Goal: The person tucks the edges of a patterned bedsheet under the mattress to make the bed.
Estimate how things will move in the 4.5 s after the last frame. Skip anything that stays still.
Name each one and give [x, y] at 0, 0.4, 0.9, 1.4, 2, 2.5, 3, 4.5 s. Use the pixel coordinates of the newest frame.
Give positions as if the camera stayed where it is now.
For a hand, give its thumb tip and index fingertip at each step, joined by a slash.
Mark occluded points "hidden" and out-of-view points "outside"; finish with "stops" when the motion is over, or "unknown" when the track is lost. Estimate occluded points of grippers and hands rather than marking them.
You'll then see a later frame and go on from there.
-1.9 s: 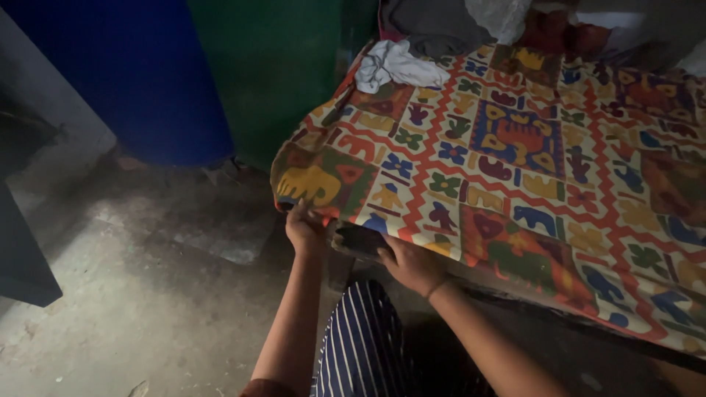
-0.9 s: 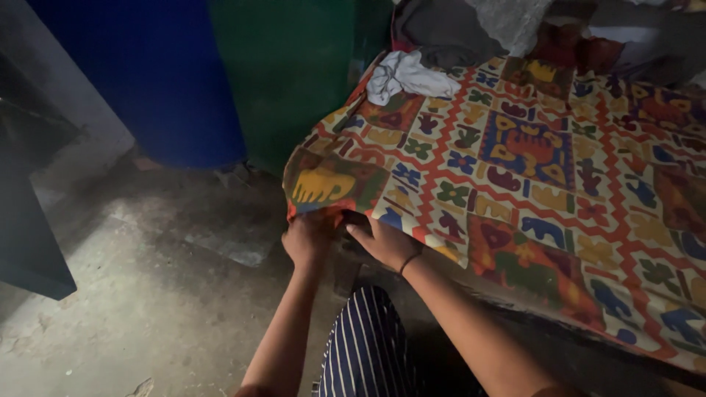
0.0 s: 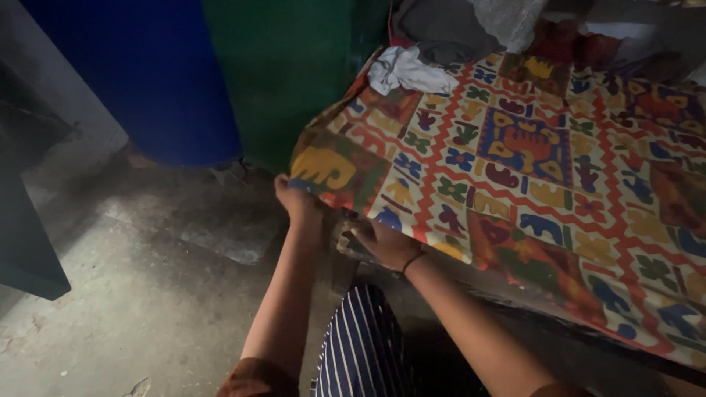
colorful patterned bedsheet: [538, 185] [538, 183] [533, 186] [535, 189] [581, 205] [603, 215] [645, 234] [653, 226]
left hand: [296, 175]/[290, 170] [303, 190]/[315, 178] [297, 207]/[307, 193] [288, 224]/[270, 217] [442, 243]/[437, 214] [508, 311]/[515, 276] [577, 325]/[569, 306] [603, 309]/[624, 298]
right hand: [351, 231]/[356, 212] [360, 244]/[361, 231] [360, 243]/[363, 232] [366, 290]/[359, 269] [455, 267]/[472, 239] [514, 292]/[527, 270] [615, 355]/[609, 340] [673, 329]/[636, 305]

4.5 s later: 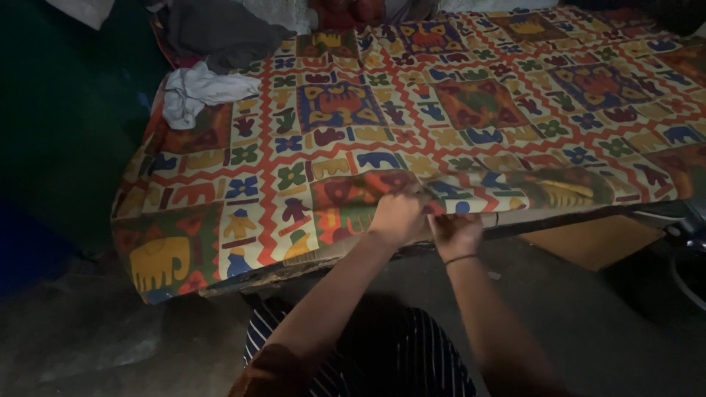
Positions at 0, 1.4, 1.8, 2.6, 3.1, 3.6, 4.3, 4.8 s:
left hand: [420, 212]/[428, 196] [424, 245]/[422, 241] [430, 254]/[427, 243] [379, 243]/[384, 212] [399, 232]/[402, 221] [422, 226]/[425, 219] [427, 211]/[426, 206] [435, 178]/[436, 168]
right hand: [474, 200]/[449, 195] [536, 256]/[529, 253] [551, 262]/[537, 253] [445, 240]/[437, 235] [438, 250]/[430, 251] [488, 246]/[483, 256] [467, 226]/[460, 219] [458, 185]/[454, 190]

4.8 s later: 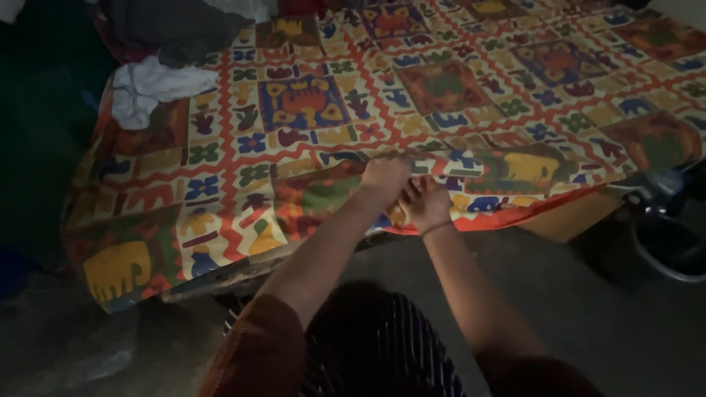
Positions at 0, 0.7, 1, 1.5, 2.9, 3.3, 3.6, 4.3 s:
colorful patterned bedsheet: [392, 119] [386, 114] [387, 114] [373, 112] [383, 108] [386, 115] stops
left hand: [400, 170]/[401, 159] [405, 184]/[398, 172] [401, 193]/[399, 180] [338, 233]/[335, 192] [385, 167]/[376, 146] [344, 198]/[322, 177] [344, 202]/[314, 179] [368, 187]/[348, 161]
right hand: [425, 175]/[421, 180] [473, 152]/[453, 140] [415, 188]/[395, 178] [403, 188]/[396, 196] [392, 170]/[392, 149] [427, 172]/[456, 155] [359, 193]/[353, 175] [406, 160]/[423, 140]

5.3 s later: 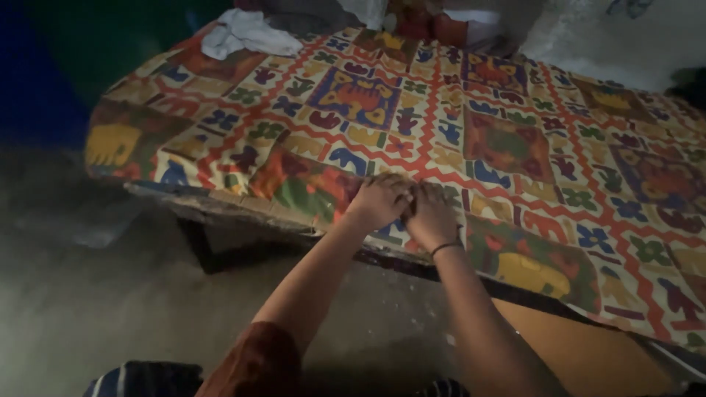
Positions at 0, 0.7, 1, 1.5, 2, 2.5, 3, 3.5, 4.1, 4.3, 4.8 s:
colorful patterned bedsheet: [425, 149] [424, 149] [423, 149] [416, 146] [409, 145] [409, 141] [418, 141] [436, 147] [485, 155] stops
left hand: [404, 200]/[407, 185] [391, 231]/[397, 227] [391, 232]/[395, 232] [354, 209]/[369, 192] [327, 202]/[331, 200] [324, 206]/[320, 192] [301, 192]/[306, 186] [364, 182]/[354, 166] [512, 227]/[499, 203] [514, 224]/[494, 209] [522, 224]/[485, 225]
right hand: [403, 204]/[415, 182] [432, 239]/[437, 236] [437, 245]/[434, 240] [387, 241]/[400, 210] [358, 223]/[363, 218] [361, 202]/[378, 177] [392, 205]/[408, 181] [415, 203]/[430, 200] [475, 236]/[497, 205] [475, 237]/[500, 208] [477, 231]/[501, 207]

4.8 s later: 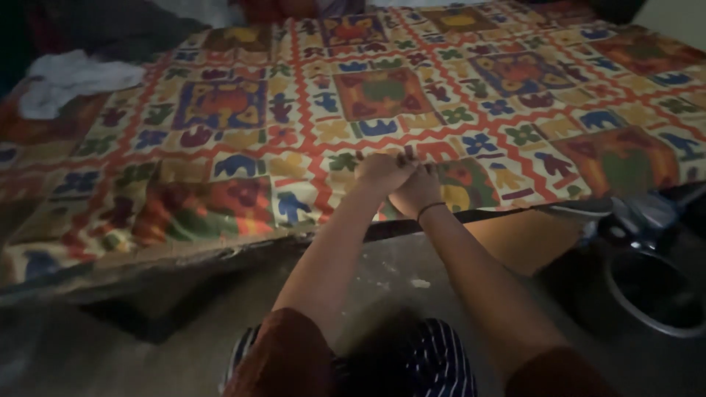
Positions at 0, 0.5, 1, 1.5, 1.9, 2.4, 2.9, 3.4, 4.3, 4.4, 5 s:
colorful patterned bedsheet: [364, 116] [383, 99] [401, 100] [399, 100] [402, 97] [406, 91] [404, 92] [407, 92] [403, 90] stops
left hand: [417, 163]/[391, 177] [424, 151]/[403, 153] [461, 184]/[456, 164] [484, 198]/[491, 171] [489, 176]/[482, 170] [491, 155]/[489, 149] [496, 148]/[500, 136] [488, 151]/[495, 142] [488, 187]/[499, 156] [487, 176]/[504, 160] [434, 181]/[429, 143]
right hand: [385, 185]/[397, 155] [406, 182]/[412, 154] [468, 168]/[465, 159] [537, 191]/[560, 186] [558, 198]/[574, 189] [522, 182]/[537, 167] [530, 139]/[514, 132] [532, 153]/[523, 145] [558, 169]/[528, 146] [562, 166]/[541, 144] [455, 158]/[468, 140]

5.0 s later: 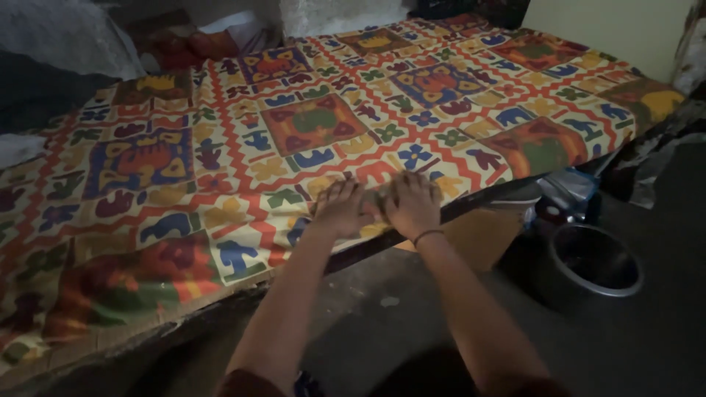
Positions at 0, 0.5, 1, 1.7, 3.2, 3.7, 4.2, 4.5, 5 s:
colorful patterned bedsheet: [320, 132] [322, 134] [325, 131] [368, 113] [400, 106] [395, 95] [410, 92] [411, 103] [434, 86]
left hand: [373, 221]/[360, 182] [399, 219]/[385, 183] [413, 207]/[415, 183] [480, 157]/[474, 151] [500, 147]/[506, 135] [501, 150]/[508, 133] [524, 157]/[521, 145] [532, 158]/[524, 150] [564, 161]/[543, 138]
right hand: [388, 194]/[398, 172] [439, 189]/[460, 169] [447, 189]/[452, 169] [493, 151]/[508, 133] [497, 166]/[510, 140] [495, 167]/[500, 147] [535, 148]/[540, 127] [536, 166]/[560, 162] [605, 135]/[623, 124]

